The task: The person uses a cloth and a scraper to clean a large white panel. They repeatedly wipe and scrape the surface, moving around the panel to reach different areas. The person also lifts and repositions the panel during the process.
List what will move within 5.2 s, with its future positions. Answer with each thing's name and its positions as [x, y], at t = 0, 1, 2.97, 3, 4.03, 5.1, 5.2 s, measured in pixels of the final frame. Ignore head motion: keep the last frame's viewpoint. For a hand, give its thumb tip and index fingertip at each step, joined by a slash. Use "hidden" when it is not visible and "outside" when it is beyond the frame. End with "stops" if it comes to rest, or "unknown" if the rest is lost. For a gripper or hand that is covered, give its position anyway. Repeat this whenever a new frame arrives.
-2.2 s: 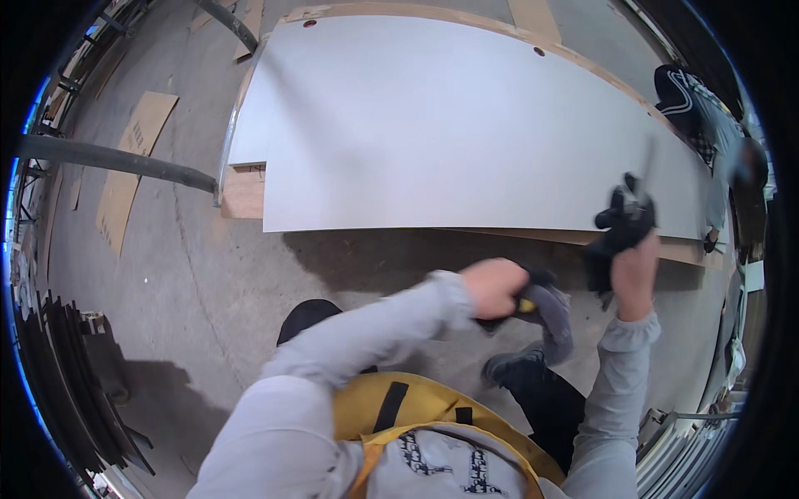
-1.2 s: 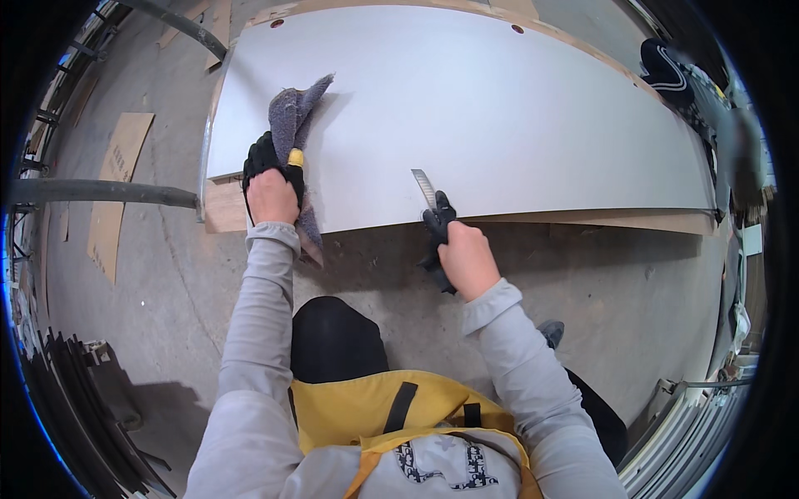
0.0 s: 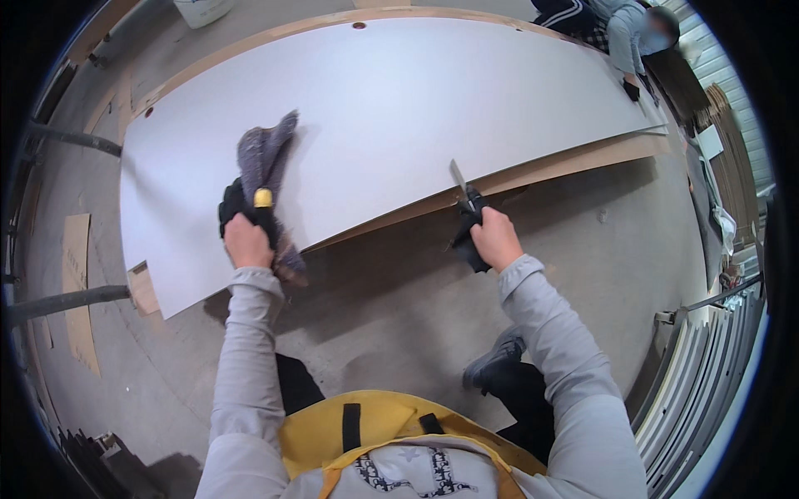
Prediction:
grey-purple cloth: [266, 175] [445, 115] [440, 114] [441, 114] [578, 109] [329, 162] [346, 114]
long metal scraper blade: [466, 193] [561, 152] [586, 138] [585, 137] [623, 163] [655, 147] [661, 150]
left hand: [247, 224]/[247, 224] [439, 111]/[429, 108] [431, 133]/[424, 131] [434, 134]/[427, 134] [579, 122]/[575, 121] [311, 122]/[303, 117] [333, 89]/[324, 85]
right hand: [476, 223]/[480, 223] [574, 172]/[574, 172] [597, 161]/[598, 161] [597, 160]/[598, 161] [623, 163]/[622, 162] [655, 156]/[648, 149] [657, 159]/[649, 151]

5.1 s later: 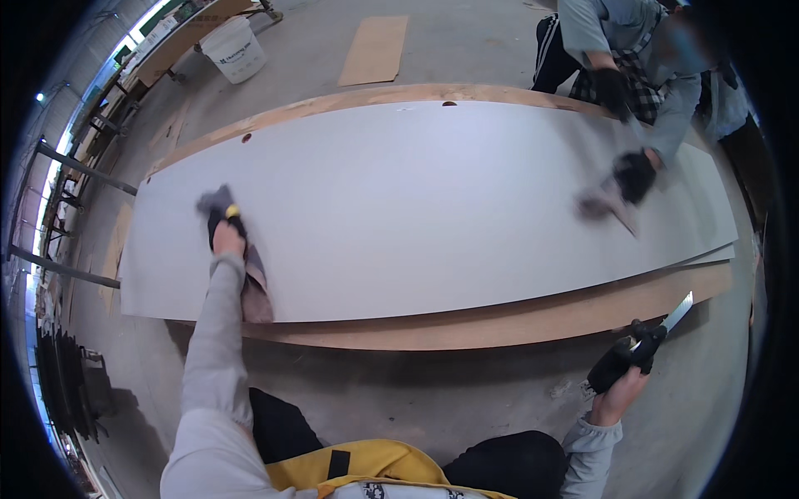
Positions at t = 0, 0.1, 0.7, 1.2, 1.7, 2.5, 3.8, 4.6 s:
grey-purple cloth: [247, 262] [281, 215] [627, 220] [535, 396] [431, 290] [427, 269] [436, 321] [397, 378]
long metal scraper blade: [655, 332] [665, 339] [656, 361] [661, 364] [648, 263] [610, 267] [674, 261] [585, 326]
left hand: [236, 228]/[234, 222] [269, 192]/[265, 187] [596, 234]/[595, 230] [512, 402]/[521, 398] [394, 263]/[395, 251] [385, 250]/[385, 237] [412, 288]/[418, 275] [403, 337]/[401, 313]
right hand: [645, 350]/[642, 330] [647, 354]/[644, 335] [637, 371]/[637, 356] [637, 378]/[643, 358] [645, 275]/[644, 270] [615, 289]/[615, 285] [675, 250]/[675, 240] [556, 323]/[554, 308]

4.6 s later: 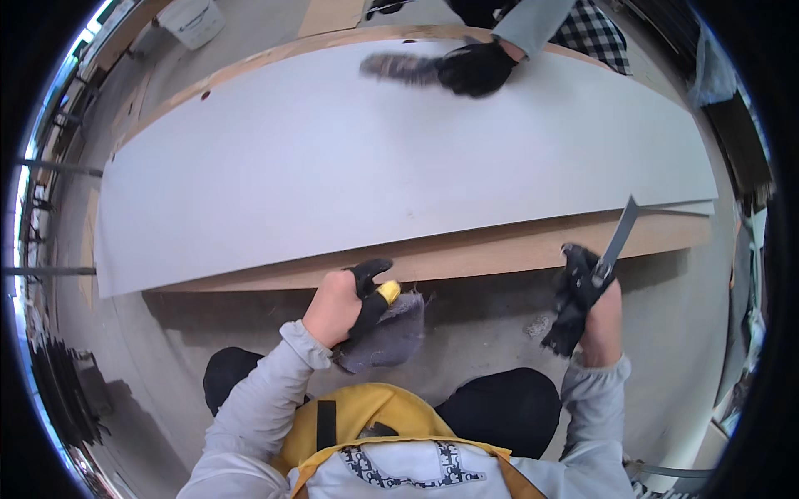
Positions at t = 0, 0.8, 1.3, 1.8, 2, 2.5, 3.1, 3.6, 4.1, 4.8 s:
grey-purple cloth: [387, 337] [579, 247] [236, 205] [479, 318] [455, 353] [341, 309] [318, 309] [161, 388] [73, 397] [79, 317]
long metal scraper blade: [604, 266] [559, 329] [599, 338] [587, 353] [555, 340] [426, 289] [398, 395] [299, 459] [64, 356] [106, 311]
left hand: [390, 286]/[385, 257] [530, 245]/[531, 239] [202, 179]/[204, 172] [459, 287]/[470, 282] [415, 343]/[420, 339] [355, 339]/[359, 336] [318, 372]/[304, 329] [156, 418]/[152, 406] [75, 431]/[75, 426] [73, 322]/[74, 317]
right hand: [573, 262]/[566, 245] [549, 320]/[542, 288] [590, 328]/[597, 289] [569, 334]/[578, 293] [530, 318]/[531, 275] [393, 288]/[394, 269] [352, 390]/[348, 386] [290, 477]/[285, 464] [73, 387]/[71, 372] [105, 325]/[107, 326]

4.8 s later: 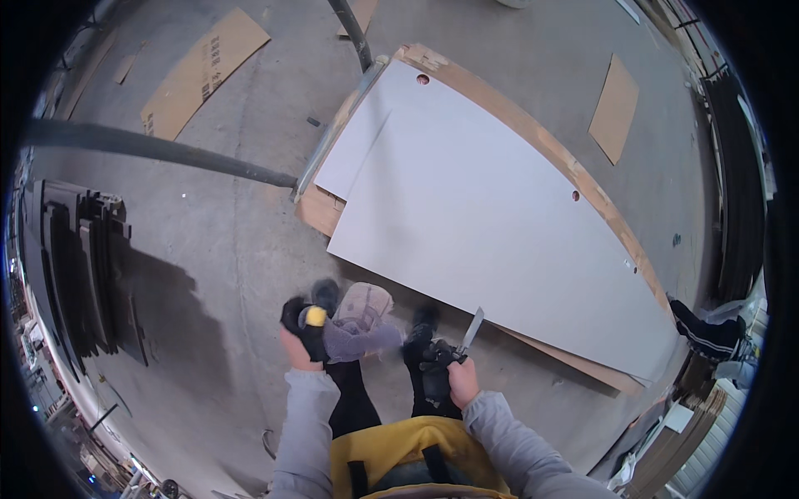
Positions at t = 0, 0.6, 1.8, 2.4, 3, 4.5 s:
grey-purple cloth: [362, 324] [346, 275] [298, 265] [279, 330] hidden [550, 490]
long metal scraper blade: [463, 349] [403, 299] [367, 399] [370, 456] outside outside
large white panel: [549, 281] [555, 275] [544, 344] [607, 385] [636, 427] [607, 486]
left hand: [317, 314]/[302, 295] [338, 240]/[335, 229] [333, 217]/[327, 211] [323, 284]/[324, 279] [485, 466]/[478, 449] [595, 471]/[585, 464]
right hand: [443, 355]/[434, 351] [392, 291]/[392, 289] [354, 388]/[352, 387] [364, 449]/[354, 442] outside outside

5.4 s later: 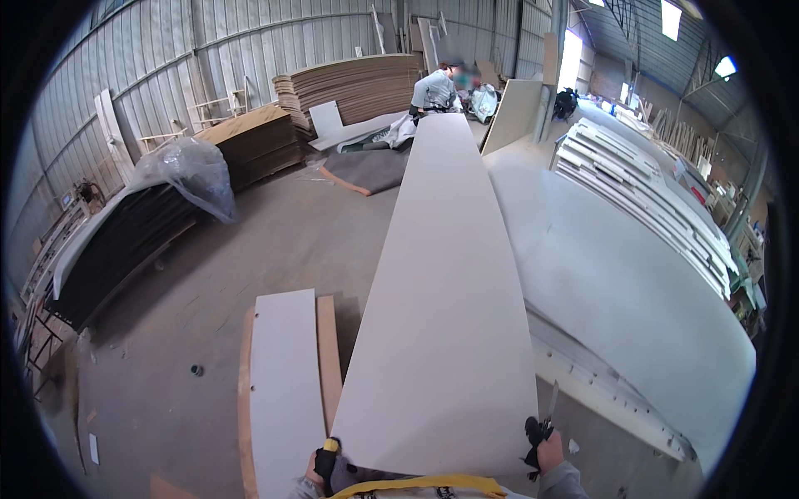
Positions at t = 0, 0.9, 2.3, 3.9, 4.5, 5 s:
grey-purple cloth: [356, 474] [331, 251] [300, 146] [298, 148] [306, 146] [305, 146]
long metal scraper blade: [548, 422] [437, 209] [350, 142] [322, 147] [326, 154] [318, 147]
large white panel: [447, 225] [403, 124] [357, 99] [356, 118] [343, 135] [367, 125]
left hand: [333, 447]/[338, 454] [323, 234]/[327, 242] [302, 138]/[304, 143] [297, 144]/[297, 148] [309, 141]/[309, 144] [304, 143]/[304, 145]
right hand: [531, 421]/[526, 432] [428, 207]/[426, 218] [345, 144]/[345, 146] [319, 146]/[318, 150] [325, 153]/[324, 157] [316, 146]/[317, 148]

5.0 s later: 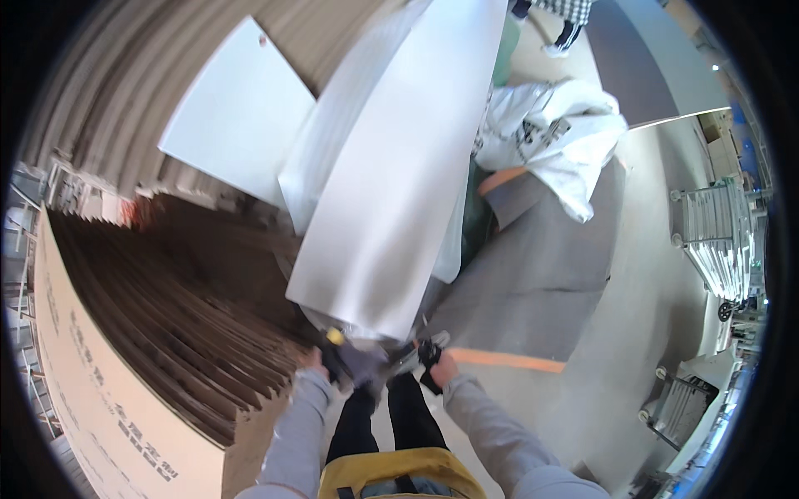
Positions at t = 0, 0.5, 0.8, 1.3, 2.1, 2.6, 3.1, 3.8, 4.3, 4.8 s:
grey-purple cloth: [362, 364] [429, 446] [476, 495] outside outside outside outside outside [667, 495] outside
long metal scraper blade: [424, 348] [471, 446] outside outside outside outside outside outside outside outside
left hand: [336, 349]/[335, 342] [423, 417]/[429, 401] [479, 468]/[494, 451] outside [622, 491]/[621, 494] [648, 469]/[646, 469] [660, 493]/[660, 492] [661, 496]/outside [672, 491]/[672, 490] [668, 497]/outside
right hand: [422, 358]/[423, 351] [451, 457]/[449, 449] outside outside outside outside outside outside outside outside

